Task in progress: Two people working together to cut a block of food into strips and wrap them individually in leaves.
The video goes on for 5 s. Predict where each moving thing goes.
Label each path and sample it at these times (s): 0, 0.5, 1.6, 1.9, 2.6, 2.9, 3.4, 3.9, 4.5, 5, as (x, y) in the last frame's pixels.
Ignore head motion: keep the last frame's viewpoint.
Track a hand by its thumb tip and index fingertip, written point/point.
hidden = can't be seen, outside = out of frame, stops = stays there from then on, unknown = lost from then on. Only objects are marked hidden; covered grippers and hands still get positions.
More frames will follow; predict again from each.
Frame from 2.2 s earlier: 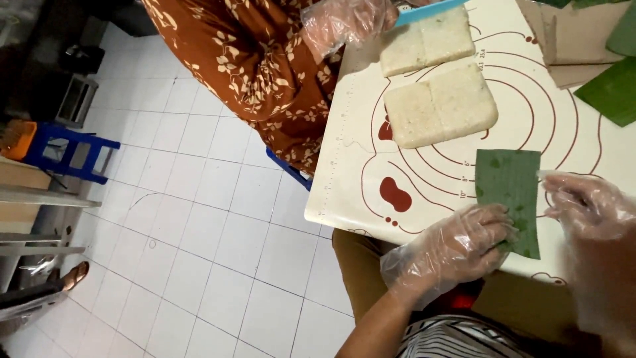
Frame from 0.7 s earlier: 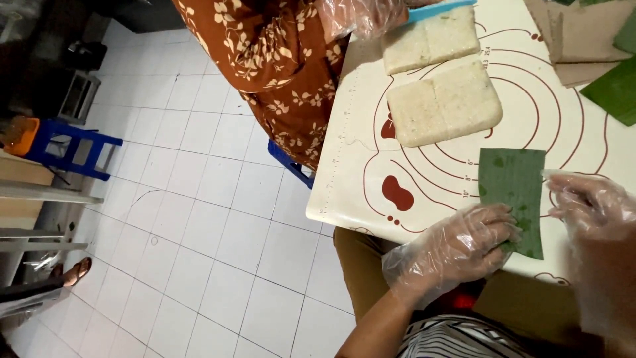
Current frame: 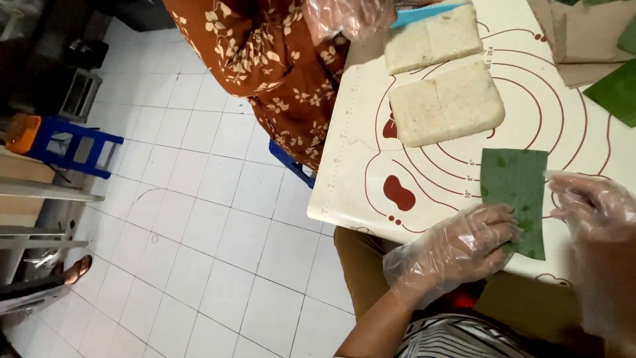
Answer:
right hand: (564, 195)/(555, 183) (561, 194)/(555, 180) (566, 201)/(555, 183) (563, 199)/(556, 186) (570, 202)/(554, 181) (563, 200)/(552, 185) (568, 201)/(553, 180) (562, 192)/(556, 180) (561, 197)/(551, 186) (571, 210)/(550, 190)

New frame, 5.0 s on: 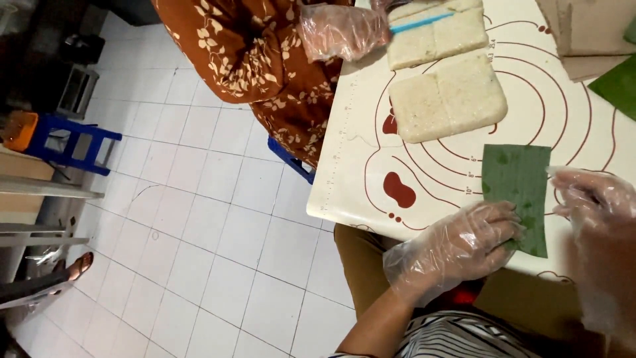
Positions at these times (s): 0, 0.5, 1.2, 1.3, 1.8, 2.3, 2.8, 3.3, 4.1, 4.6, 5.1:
right hand: (576, 206)/(555, 186) (572, 199)/(560, 182) (574, 205)/(553, 184) (572, 198)/(556, 180) (573, 199)/(559, 180) (567, 191)/(559, 179) (570, 194)/(560, 177) (569, 192)/(558, 175) (570, 197)/(558, 179) (569, 191)/(559, 176) (572, 204)/(557, 182)

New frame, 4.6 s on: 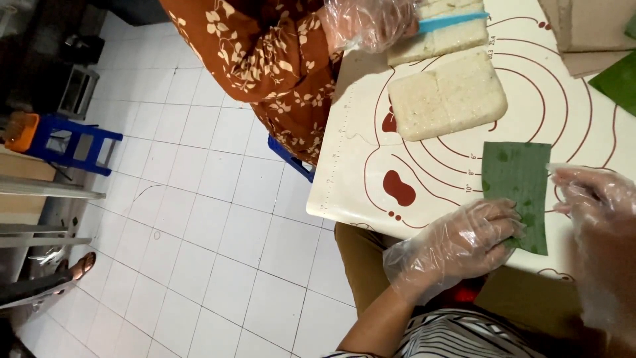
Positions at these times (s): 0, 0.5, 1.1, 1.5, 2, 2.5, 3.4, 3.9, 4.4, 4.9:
right hand: (569, 188)/(559, 173) (573, 202)/(558, 180) (573, 191)/(557, 173) (573, 192)/(556, 175) (576, 195)/(559, 176) (573, 198)/(561, 174) (574, 200)/(557, 176) (576, 199)/(558, 177) (573, 195)/(554, 176) (574, 194)/(559, 174)

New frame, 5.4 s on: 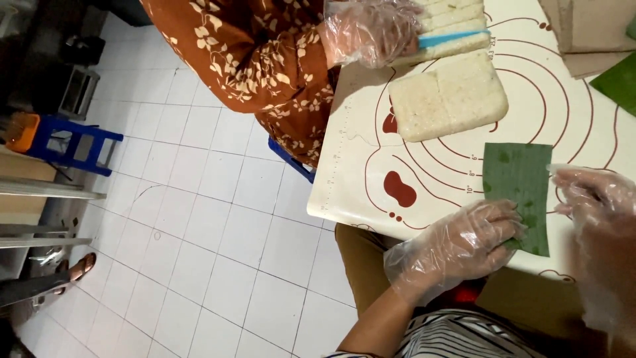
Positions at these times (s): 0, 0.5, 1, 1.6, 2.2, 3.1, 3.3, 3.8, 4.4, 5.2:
right hand: (575, 203)/(560, 178) (573, 189)/(559, 173) (574, 193)/(559, 177) (573, 194)/(559, 176) (572, 193)/(558, 175) (574, 194)/(558, 177) (570, 190)/(557, 174) (573, 194)/(560, 175) (570, 190)/(557, 175) (572, 196)/(563, 177)

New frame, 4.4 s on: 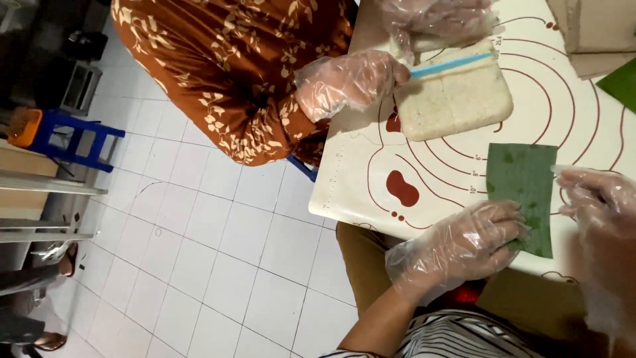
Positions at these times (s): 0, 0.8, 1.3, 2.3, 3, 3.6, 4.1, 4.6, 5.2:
left hand: (510, 244)/(526, 232) (510, 243)/(526, 230) (510, 245)/(527, 229) (512, 237)/(528, 208) (466, 165)/(462, 142) (464, 184)/(460, 141) (460, 176)/(460, 146) (461, 183)/(463, 147) (460, 169)/(460, 146)
right hand: (576, 192)/(562, 176) (577, 198)/(568, 179) (579, 197)/(565, 175) (560, 182)/(561, 165) (498, 171)/(488, 131) (511, 112)/(481, 113) (519, 122)/(479, 109) (515, 130)/(480, 106) (510, 158)/(482, 114)

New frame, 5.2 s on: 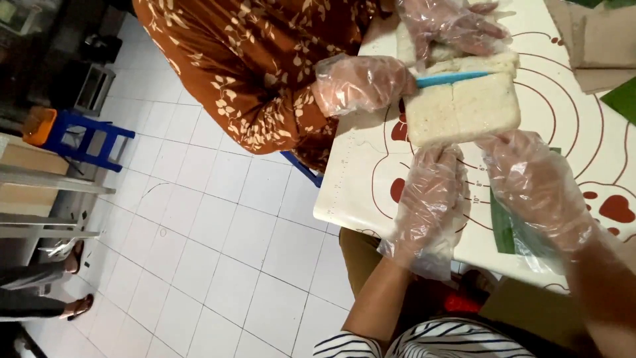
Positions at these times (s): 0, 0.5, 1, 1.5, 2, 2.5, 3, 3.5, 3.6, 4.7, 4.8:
rectangular banana leaf piece: (504, 217) (504, 217) (504, 217) (504, 217) (504, 217) (504, 217) (504, 217) (504, 217) (504, 217) (546, 181) (544, 182)
strip of white rice cake: (471, 66) (471, 66) (471, 66) (471, 66) (455, 63) (444, 69) (451, 66) (470, 63) (477, 61) (523, 57) (514, 57)
left hand: (461, 175)/(461, 153) (459, 173)/(458, 150) (460, 171)/(460, 154) (460, 158)/(465, 152) (456, 160)/(463, 151) (455, 169)/(461, 157) (454, 165)/(455, 156) (456, 156)/(454, 150) (457, 170)/(464, 159) (563, 244)/(581, 236) (579, 240)/(586, 226)
right hand: (509, 165)/(482, 123) (505, 170)/(478, 117) (525, 166)/(488, 124) (525, 104)/(514, 106) (487, 60)/(502, 44) (480, 72)/(479, 63) (480, 72)/(487, 58) (494, 69)/(498, 50) (514, 64)/(512, 49) (517, 81)/(514, 63) (503, 77)/(503, 47)

